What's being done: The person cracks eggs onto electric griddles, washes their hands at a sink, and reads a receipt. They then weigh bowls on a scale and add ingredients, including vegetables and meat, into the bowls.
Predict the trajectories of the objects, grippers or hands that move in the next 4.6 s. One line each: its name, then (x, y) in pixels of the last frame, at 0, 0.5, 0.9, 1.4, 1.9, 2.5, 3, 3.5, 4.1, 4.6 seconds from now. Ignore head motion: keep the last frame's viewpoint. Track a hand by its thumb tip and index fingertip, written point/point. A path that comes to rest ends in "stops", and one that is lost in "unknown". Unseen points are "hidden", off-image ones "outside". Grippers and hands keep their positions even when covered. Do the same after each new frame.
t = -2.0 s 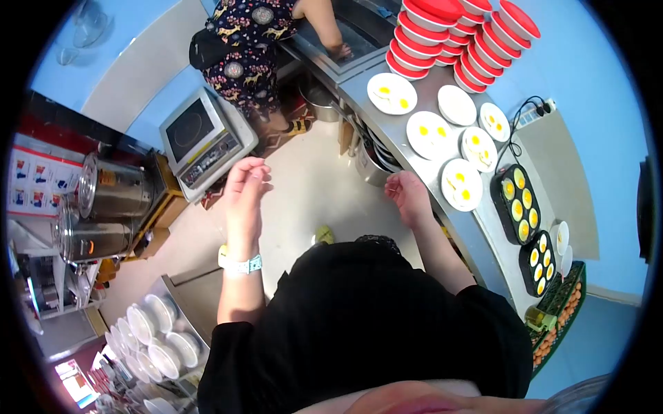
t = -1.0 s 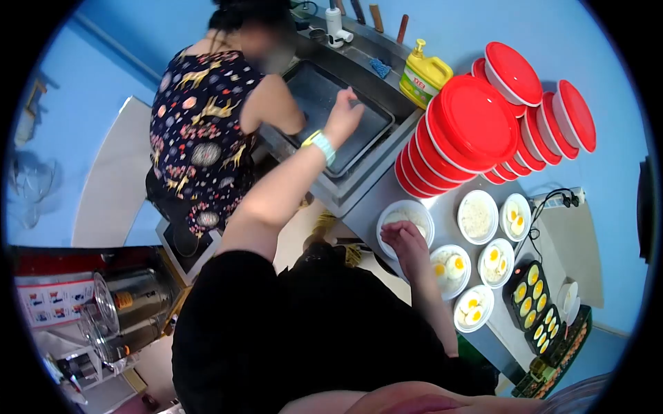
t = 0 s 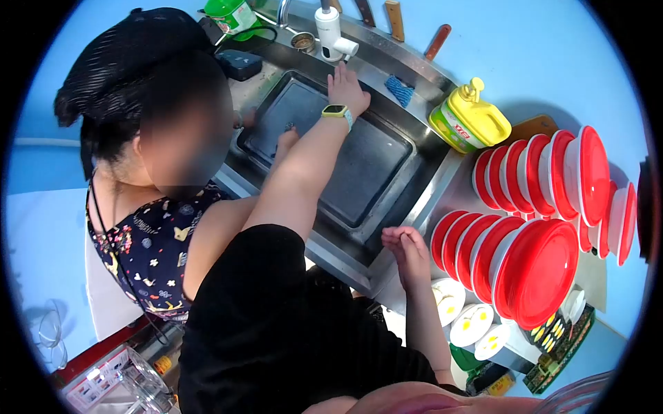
left hand: (362, 90)/(352, 74) (287, 69)/(291, 67) (287, 71)/(301, 70) (290, 80)/(302, 91) (303, 79)/(312, 77) (312, 107)/(317, 109) (364, 173)/(368, 164) (318, 336)/(308, 321) outside (207, 413)/(200, 412)
right hand: (404, 235)/(395, 232) (337, 94)/(325, 94) (293, 68)/(295, 73) (299, 80)/(294, 89) (297, 77)/(306, 72) (348, 58)/(346, 60) (349, 158)/(343, 155) (368, 223)/(360, 209) outside outside

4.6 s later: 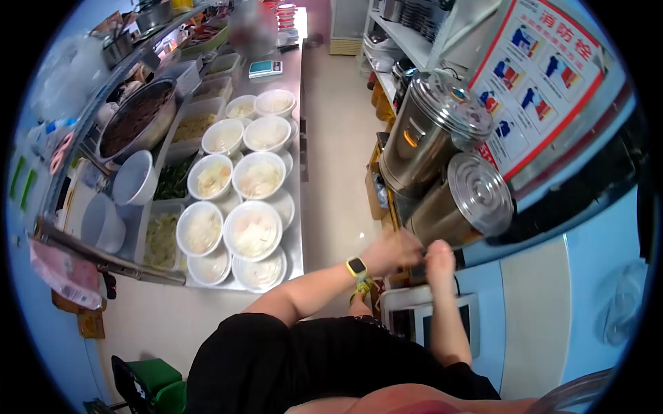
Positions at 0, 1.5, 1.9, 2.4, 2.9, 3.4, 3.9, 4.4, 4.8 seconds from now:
left hand: (399, 272)/(414, 269) (321, 45)/(317, 45) (300, 26)/(299, 28) (302, 29)/(299, 33) (308, 23)/(303, 25) (306, 30)/(303, 34) (308, 65)/(309, 69) stops
right hand: (435, 246)/(428, 249) (345, 49)/(345, 52) (321, 26)/(321, 29) (329, 28)/(330, 30) (300, 18)/(299, 20) (303, 20)/(299, 24) (320, 44)/(320, 48) (313, 29)/(311, 33) (310, 26)/(308, 29)

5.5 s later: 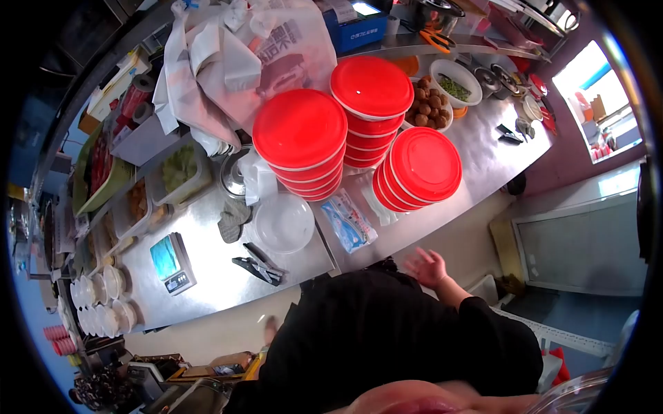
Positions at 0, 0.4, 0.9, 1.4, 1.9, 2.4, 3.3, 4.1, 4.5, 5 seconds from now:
left hand: (262, 320)/(262, 317) (264, 319)/(263, 316) (279, 315)/(278, 313) (300, 316)/(298, 315) (307, 315)/(304, 315) (309, 315)/(306, 315) (312, 323)/(307, 322) (283, 314)/(281, 289) (227, 308)/(207, 281) (167, 402)/(140, 377)
right hand: (428, 253)/(411, 255) (426, 257)/(414, 259) (453, 105)/(428, 105) (341, 5)/outside (335, 9)/(324, 1) outside/(343, 1) outside (596, 274)/(589, 274) (573, 214)/(560, 204) (567, 193)/(566, 186)

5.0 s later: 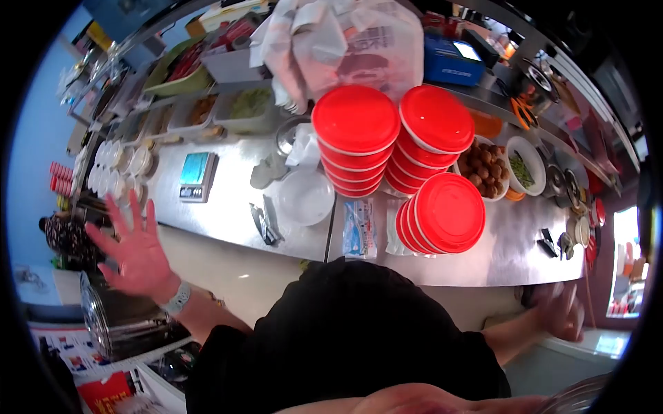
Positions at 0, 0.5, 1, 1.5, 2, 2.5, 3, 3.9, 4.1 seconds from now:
left hand: (110, 243)/(108, 210) (201, 216)/(200, 182) (200, 208)/(199, 175) (235, 195)/(220, 165) (246, 213)/(222, 180) (212, 189)/(194, 167) (192, 194)/(172, 175) (193, 212)/(188, 189) (174, 214)/(174, 178)
right hand: (563, 308)/(566, 298) (524, 252)/(524, 238) (517, 244)/(511, 232) (527, 293)/(522, 279) (541, 264)/(533, 247) (531, 243)/(539, 240) (541, 232)/(547, 227) (536, 256)/(536, 240) (553, 250)/(552, 233)

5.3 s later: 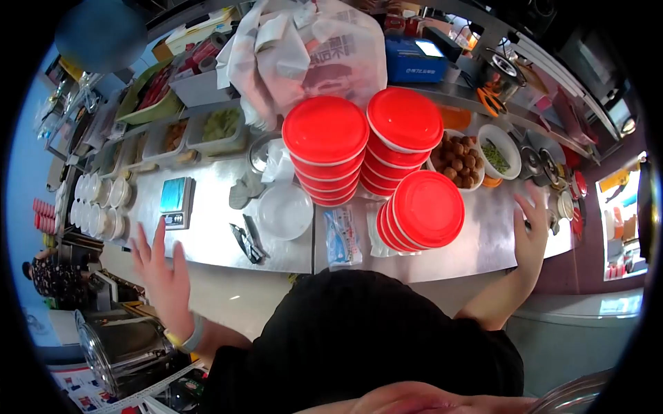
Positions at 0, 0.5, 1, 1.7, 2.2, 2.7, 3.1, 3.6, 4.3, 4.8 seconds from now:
printed paper receipt: hidden hidden hidden hidden hidden hidden hidden (401, 8) (338, 146) (194, 299)
left hand: (171, 258)/(154, 235) (187, 290)/(191, 268) (160, 285)/(158, 240) (161, 247)/(168, 222) (121, 323)/(119, 294) (124, 280)/(125, 230) (120, 262)/(113, 236) (155, 290)/(139, 264) (257, 256)/(247, 210) (188, 320)/(190, 305)
right hand: (527, 218)/(524, 199) (516, 214)/(509, 203) (546, 219)/(528, 200) (530, 197)/(523, 184) (542, 238)/(523, 207) (517, 190)/(502, 167) (484, 122)/(475, 111) (408, 16)/(393, 18) (357, 178)/(347, 164) (199, 289)/(201, 286)

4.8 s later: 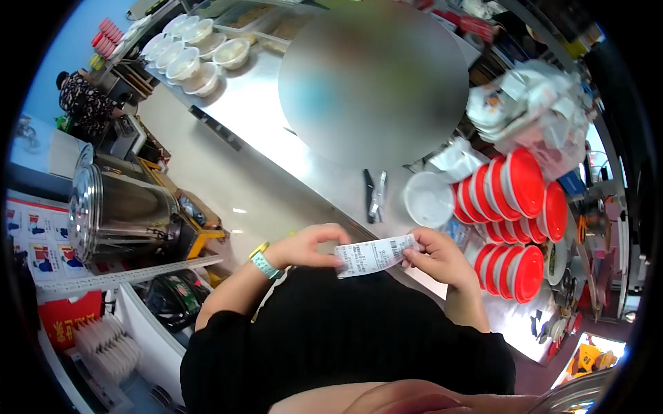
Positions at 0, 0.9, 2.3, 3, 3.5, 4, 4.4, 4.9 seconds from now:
printed paper receipt: (375, 256) (257, 156) (289, 107) (278, 36) (280, 41) (408, 6) (423, 1) (432, 3)
left hand: (339, 270)/(347, 253) (212, 163)/(215, 149) (234, 60)/(235, 62) (272, 39)/(280, 47) (274, 37)/(289, 47) (256, 44)/(268, 47) (260, 49)/(267, 55) (261, 50)/(269, 57)
right hand: (405, 253)/(402, 249) (316, 157)/(302, 151) (306, 123)/(302, 117) (284, 24)/(292, 27) (294, 18)/(289, 25) outside outside outside

